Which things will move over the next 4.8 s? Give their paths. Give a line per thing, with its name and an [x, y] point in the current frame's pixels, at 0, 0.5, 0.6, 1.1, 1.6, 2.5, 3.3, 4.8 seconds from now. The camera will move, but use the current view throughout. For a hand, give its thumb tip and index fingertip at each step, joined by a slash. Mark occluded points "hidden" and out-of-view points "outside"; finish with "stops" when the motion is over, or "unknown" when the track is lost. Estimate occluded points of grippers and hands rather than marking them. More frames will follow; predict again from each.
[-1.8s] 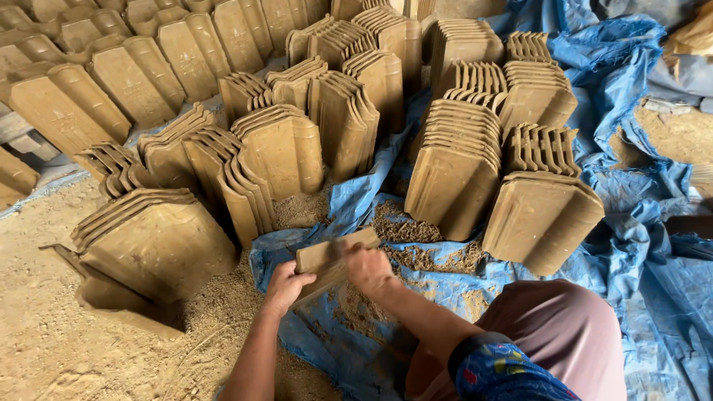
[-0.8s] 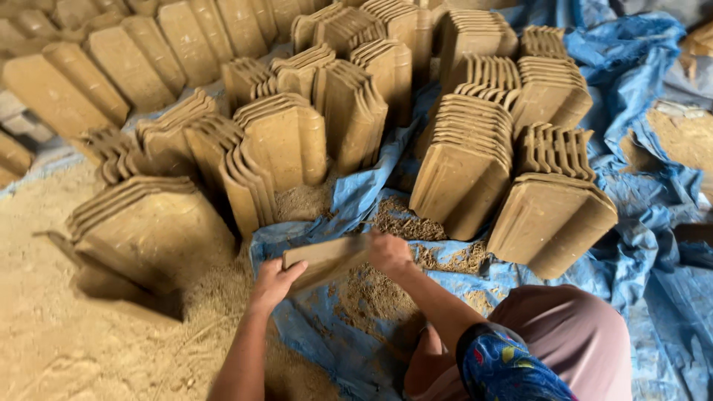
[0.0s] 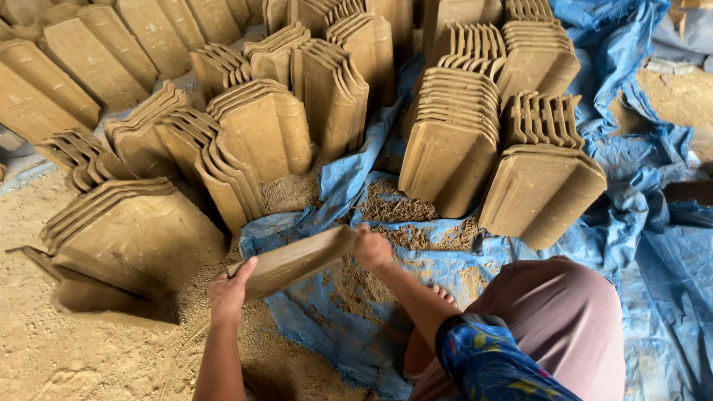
tan clay roof tile: [294, 263] [288, 260] [285, 272] [281, 272] [296, 265] [319, 250] [326, 240] [326, 238]
small pink-handled knife: [356, 231] [347, 231] [354, 240] [347, 234] [281, 247] [306, 250] [319, 237] [307, 250]
left hand: [257, 259]/[249, 268] [242, 262]/[226, 280] [239, 265]/[221, 285] [230, 274]/[227, 289] [255, 288]/[257, 292] [308, 254]/[300, 242] [316, 250]/[305, 240] [315, 254]/[303, 230]
right hand: [362, 238]/[364, 240] [356, 243]/[354, 238] [358, 239]/[358, 254] [340, 249]/[346, 237] [312, 249]/[298, 246] [331, 257]/[329, 255] [340, 244]/[339, 246] [317, 255]/[311, 243]

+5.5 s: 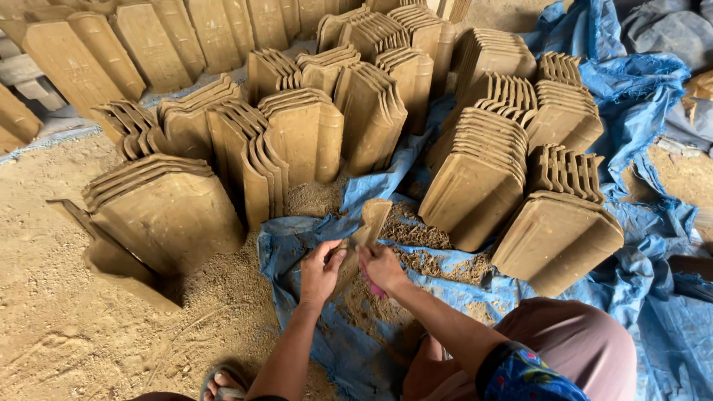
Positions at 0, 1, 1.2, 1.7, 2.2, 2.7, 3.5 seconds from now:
small pink-handled knife: [367, 274] [374, 271] [379, 270] [381, 253] [370, 236] [373, 223] [381, 240]
left hand: [345, 250]/[341, 240] [349, 254]/[342, 244] [351, 254]/[346, 243] [341, 253]/[337, 246] [342, 252]/[338, 243] [350, 252]/[345, 241] [354, 261]/[337, 260]
right hand: [362, 244]/[360, 267] [363, 242]/[365, 260] [366, 242]/[370, 260] [375, 233]/[370, 250] [366, 228]/[370, 237] [367, 232]/[374, 237] [380, 250]/[376, 230]

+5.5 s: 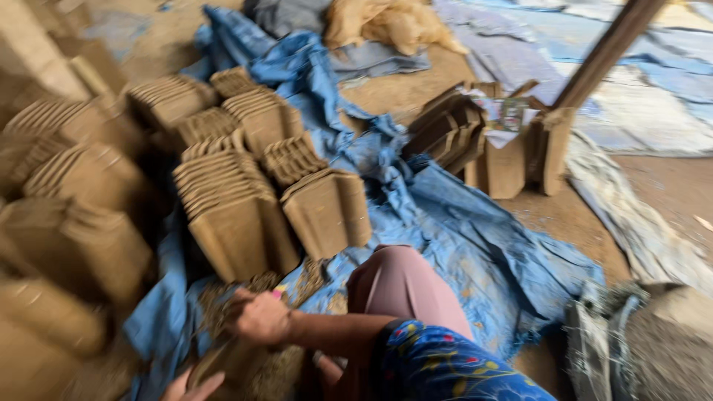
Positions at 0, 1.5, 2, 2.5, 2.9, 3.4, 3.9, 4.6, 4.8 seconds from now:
tan clay roof tile: [228, 368] [320, 234] [338, 224] stops
tan clay roof tile: outside outside outside outside outside outside [220, 369] [226, 355] [223, 345]
small pink-handled knife: [274, 293] [374, 195] [123, 395] outside outside outside [200, 317] [221, 314] [210, 356]
left hand: [221, 375]/[213, 359] [258, 276]/[249, 263] outside outside outside outside outside/[161, 392] [202, 371]/[182, 358] [206, 366]/[186, 352]
right hand: [234, 326]/[240, 325] [338, 191]/[335, 178] [136, 390]/[135, 390] outside outside outside [208, 321]/[208, 312] [246, 318]/[240, 316] [234, 355]/[226, 359]

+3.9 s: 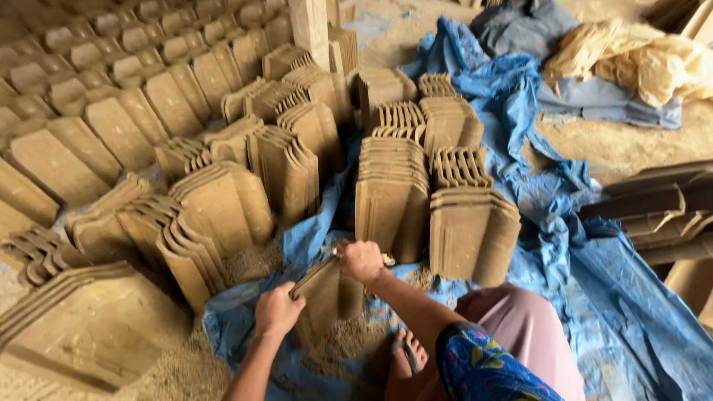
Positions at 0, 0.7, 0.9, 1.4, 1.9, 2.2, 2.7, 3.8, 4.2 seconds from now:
tan clay roof tile: [329, 299] [339, 290] [340, 281] [350, 286] [350, 284] [353, 284] [352, 283] [352, 275] [367, 265]
small pink-handled knife: [338, 251] [352, 257] [332, 280] [373, 243] [370, 259] [382, 251] [357, 260] [366, 306] [375, 302]
left hand: [300, 298]/[294, 283] [326, 283]/[317, 267] [329, 282]/[322, 266] [342, 284]/[332, 268] [343, 285]/[333, 268] [345, 285]/[336, 269] [344, 286]/[333, 269] [341, 268]/[336, 255] [356, 261]/[351, 249]
right hand: [341, 257]/[344, 250] [366, 270]/[363, 267] [347, 290]/[340, 289] [385, 256]/[383, 254] [375, 270]/[375, 271] [383, 253]/[390, 265] [373, 272]/[372, 279] [343, 268]/[349, 288] [359, 263]/[363, 278]

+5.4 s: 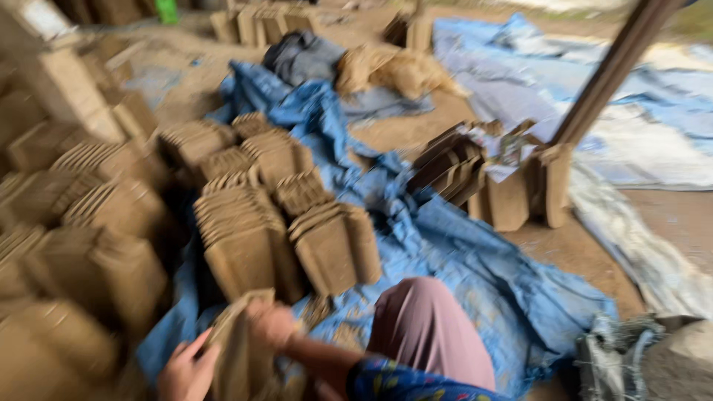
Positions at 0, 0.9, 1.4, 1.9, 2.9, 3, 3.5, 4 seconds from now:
tan clay roof tile: [239, 348] [225, 357] [222, 377] [218, 377] [228, 370] [225, 374] [197, 378] [177, 397]
small pink-handled knife: hidden hidden [260, 331] [270, 332] [298, 328] [293, 328] [260, 325] hidden
left hand: [216, 346]/[208, 330] [196, 355]/[196, 328] [245, 344]/[228, 341] [252, 350]/[229, 351] [230, 360]/[221, 353] [219, 362]/[213, 353] [212, 354]/[165, 358] [191, 375]/[146, 377]
right hand: [258, 318]/[259, 323] [321, 325]/[321, 324] [269, 342]/[269, 349] [278, 331]/[281, 330] [306, 339]/[309, 336] [300, 334]/[304, 337] [257, 336]/[263, 334] [255, 354]/[256, 346]

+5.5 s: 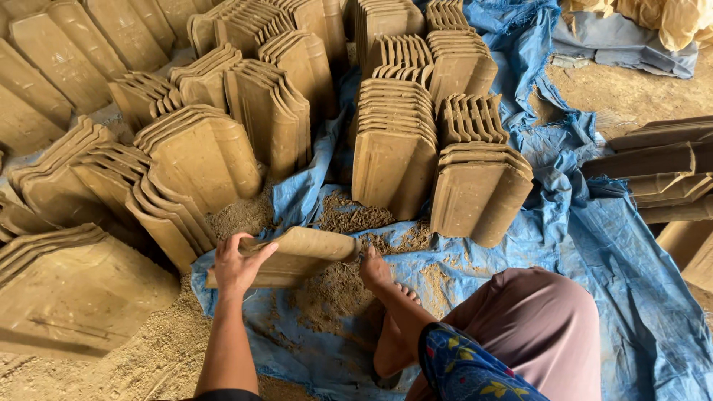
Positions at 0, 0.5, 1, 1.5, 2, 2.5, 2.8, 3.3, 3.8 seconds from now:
tan clay roof tile: [290, 260] [293, 263] [310, 284] [353, 252] [362, 255] [351, 251] [348, 250] [343, 252] [333, 253]
small pink-handled knife: [362, 252] [345, 242] [364, 241] [385, 240] [379, 227] [351, 230] [412, 232] [394, 226] [387, 225]
left hand: [279, 248]/[251, 241] [297, 245]/[265, 237] [285, 239]/[283, 248] [339, 261]/[340, 253] [359, 247]/[345, 257] [343, 235]/[333, 246] [318, 233]/[308, 237] [314, 232]/[304, 235] [297, 235]/[276, 241]
right hand: [367, 247]/[365, 258] [344, 248]/[356, 245] [329, 320]/[332, 309] [383, 247]/[388, 244] [385, 237]/[385, 234] [369, 247]/[363, 238] [420, 246]/[419, 244] [406, 241]/[402, 238] [392, 233]/[390, 242]

